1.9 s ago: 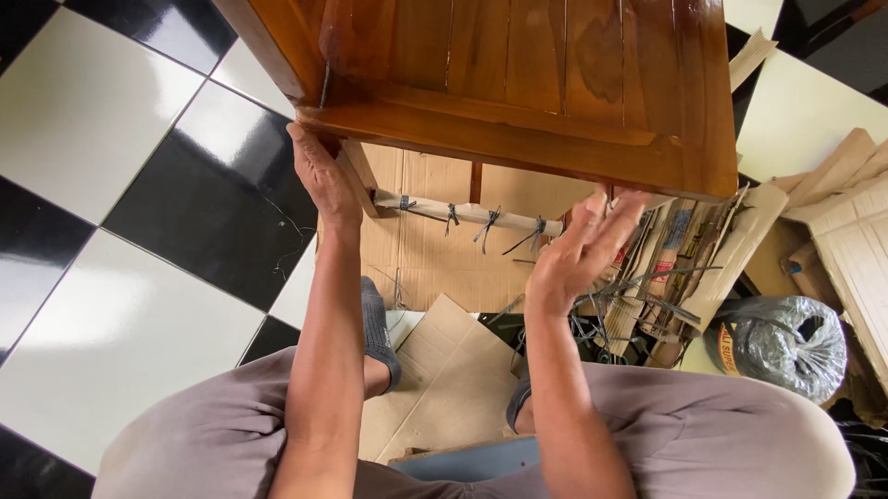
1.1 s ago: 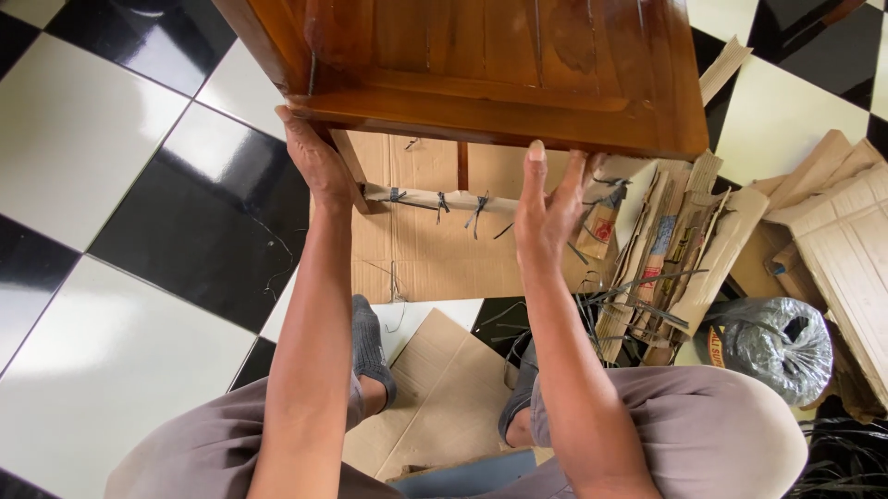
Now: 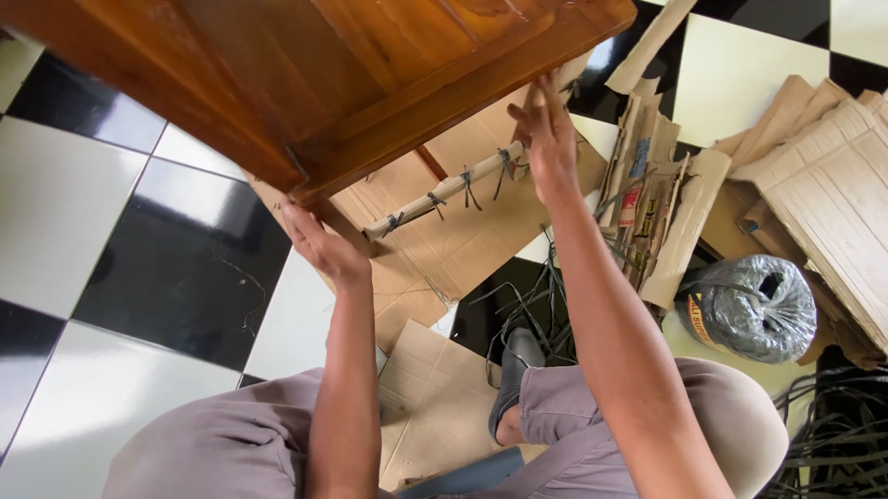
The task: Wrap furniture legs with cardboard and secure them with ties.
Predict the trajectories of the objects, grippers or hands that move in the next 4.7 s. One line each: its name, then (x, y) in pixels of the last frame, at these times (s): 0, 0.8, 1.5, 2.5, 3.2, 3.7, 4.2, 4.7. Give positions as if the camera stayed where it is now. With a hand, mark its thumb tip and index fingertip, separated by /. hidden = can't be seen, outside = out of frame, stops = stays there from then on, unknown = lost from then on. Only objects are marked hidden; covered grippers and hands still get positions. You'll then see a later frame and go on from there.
large flat cardboard sheet: (430, 201) (390, 200) stops
folded cardboard strip with printed label: hidden (562, 121) (576, 178) (588, 205) (556, 221) (400, 236) (323, 239) (318, 232)
left hand: (290, 212)/(292, 183) (484, 300)/(462, 281) (492, 300)/(465, 276) (488, 312)/(479, 293) (451, 273)/(451, 258) (408, 285)/(378, 241) (345, 263)/(313, 239) (337, 255)/(287, 206)
right hand: (535, 101)/(541, 71) (556, 145)/(559, 155) (554, 249)/(555, 239) (539, 265)/(542, 255) (486, 297)/(492, 269) (419, 305)/(420, 300) (336, 258)/(337, 223) (331, 246)/(337, 223)

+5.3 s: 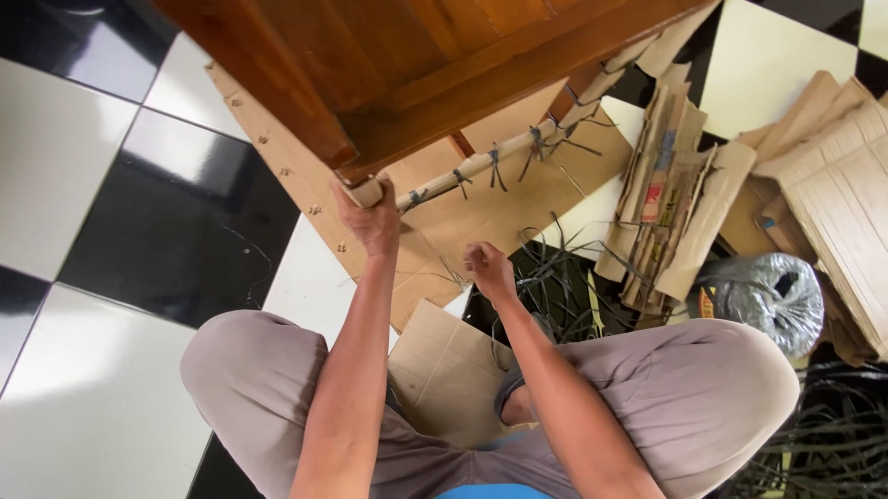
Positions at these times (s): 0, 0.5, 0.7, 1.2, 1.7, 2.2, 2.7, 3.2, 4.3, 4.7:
black plastic tie: hidden (534, 239) (554, 219) (493, 232) (452, 250) (438, 246) (404, 233) (402, 211) (322, 152) (325, 183)
left hand: (388, 176)/(357, 165) (402, 170)/(367, 159) (399, 184)/(326, 163) (488, 247)/(486, 234) (449, 238)/(449, 238) (461, 248)/(460, 245) (397, 228)/(399, 230) (370, 215)/(364, 211) (338, 161)/(341, 141) (313, 179)/(311, 172)
right hand: (472, 251)/(465, 247) (538, 246)/(537, 235) (551, 232)/(548, 224) (507, 248)/(508, 228) (500, 292)/(493, 293) (455, 240)/(445, 232) (460, 240)/(459, 248) (448, 230)/(445, 232) (343, 202)/(366, 174) (353, 194)/(380, 164)

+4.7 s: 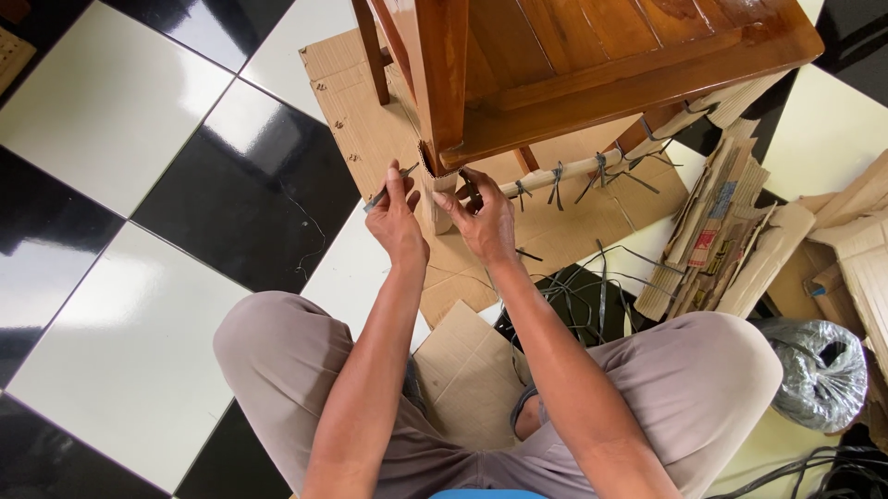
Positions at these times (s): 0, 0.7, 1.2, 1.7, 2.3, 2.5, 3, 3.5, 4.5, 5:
black plastic tie: (402, 176) (431, 225) (431, 213) (427, 219) (426, 209) (432, 200) (431, 197) (433, 204) stops
left hand: (394, 169)/(391, 163) (438, 222)/(433, 214) (449, 243)/(446, 237) (420, 219)/(419, 215) (431, 209)/(430, 202) (414, 205)/(430, 202) (430, 201)/(434, 202) (438, 221)/(439, 209) (418, 167)/(415, 183) (401, 192)/(412, 200)
right hand: (430, 191)/(458, 169) (448, 217)/(447, 218) (439, 223)/(443, 216) (442, 222)/(450, 216) (441, 216)/(436, 213) (440, 210)/(438, 215) (445, 205)/(446, 215) (441, 211)/(440, 214) (456, 219)/(445, 213) (460, 220)/(451, 215)

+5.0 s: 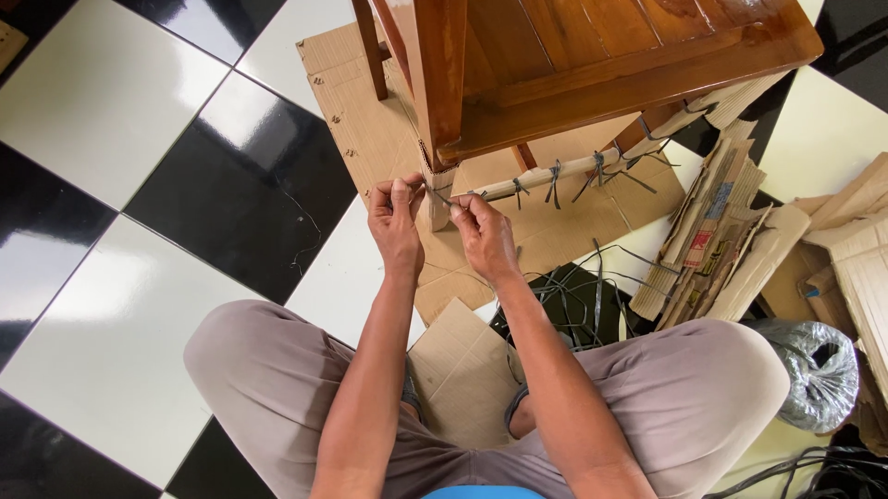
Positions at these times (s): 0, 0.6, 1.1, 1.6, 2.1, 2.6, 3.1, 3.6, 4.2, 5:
left hand: (396, 180)/(407, 189) (424, 217)/(431, 222) (445, 221)/(444, 225) (434, 224)/(435, 216) (390, 189)/(419, 193) (425, 191)/(427, 198) (426, 190)/(425, 200) (427, 198)/(426, 193) (413, 179)/(416, 186) (420, 173)/(416, 166)
right hand: (456, 210)/(446, 205) (448, 220)/(441, 230) (435, 211)/(440, 206) (435, 204)/(429, 203) (434, 202)/(429, 202) (435, 196)/(440, 194) (434, 198)/(428, 193) (433, 205)/(425, 198) (446, 197)/(447, 196) (455, 230)/(455, 233)

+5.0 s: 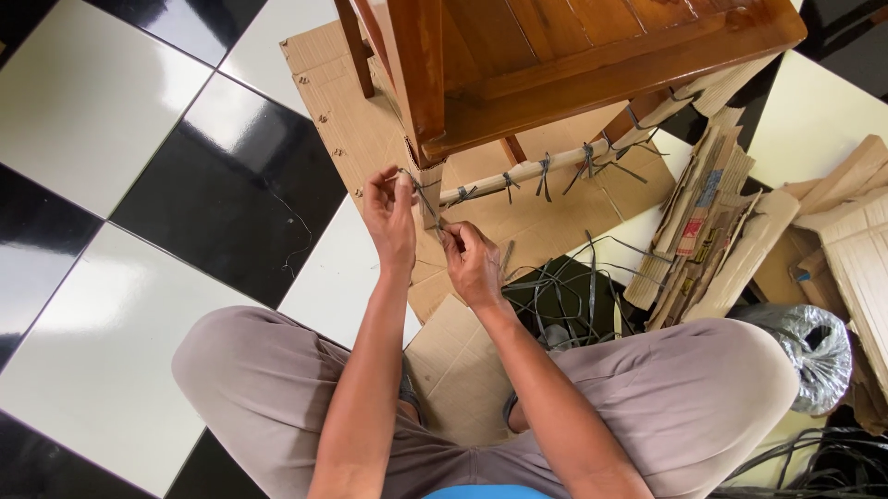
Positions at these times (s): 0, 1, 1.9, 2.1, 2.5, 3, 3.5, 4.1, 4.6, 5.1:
black plastic tie: (506, 256) (506, 256) (483, 282) (471, 278) (477, 245) (452, 168) (409, 167) (404, 220) (430, 236) (434, 261)
left hand: (404, 174)/(401, 168) (444, 229)/(438, 230) (484, 287)/(484, 288) (470, 276)/(469, 278) (413, 233)/(410, 237) (412, 153)/(424, 154) (411, 168)/(405, 154) (407, 215)/(403, 217) (436, 235)/(434, 236) (439, 237)/(436, 235)
right hand: (442, 231)/(443, 234) (553, 279)/(550, 274) (488, 310)/(488, 293) (489, 306)/(486, 299) (509, 265)/(510, 268) (460, 166)/(464, 170) (443, 176)/(445, 175) (449, 220)/(449, 217) (443, 240)/(441, 239) (433, 252)/(434, 259)

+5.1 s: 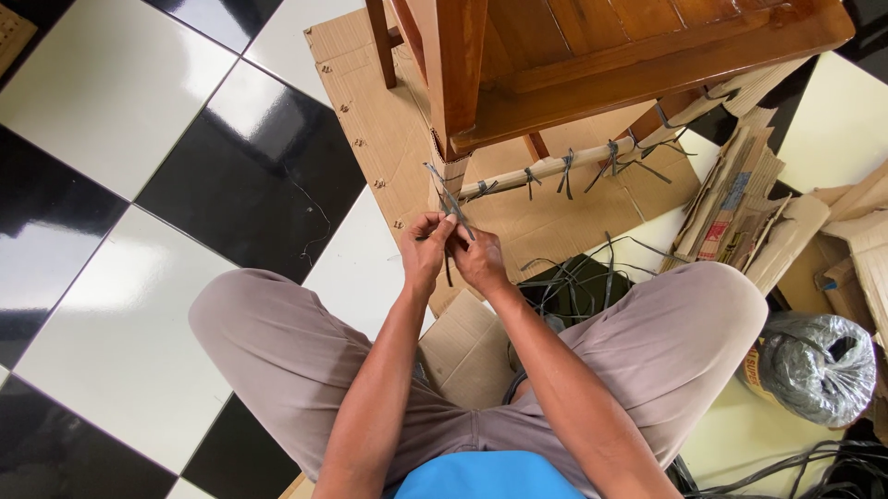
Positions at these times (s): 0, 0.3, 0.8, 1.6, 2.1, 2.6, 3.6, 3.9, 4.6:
black plastic tie: (448, 243) (446, 240) (446, 214) (448, 215) (441, 210) (440, 207) (438, 212) (444, 214) (435, 204)
left hand: (454, 219)/(451, 217) (454, 219)/(452, 219) (454, 222)/(452, 222) (449, 224)/(449, 216) (441, 214)/(439, 223) (411, 192)/(440, 200) (440, 222)/(437, 218) (441, 236)/(442, 234) (410, 214)/(410, 218)
right hand: (448, 233)/(448, 241) (450, 241)/(448, 244) (448, 215)/(451, 208) (453, 219)/(449, 213) (449, 217)/(441, 211) (450, 208)/(455, 214) (449, 211)/(449, 206) stops

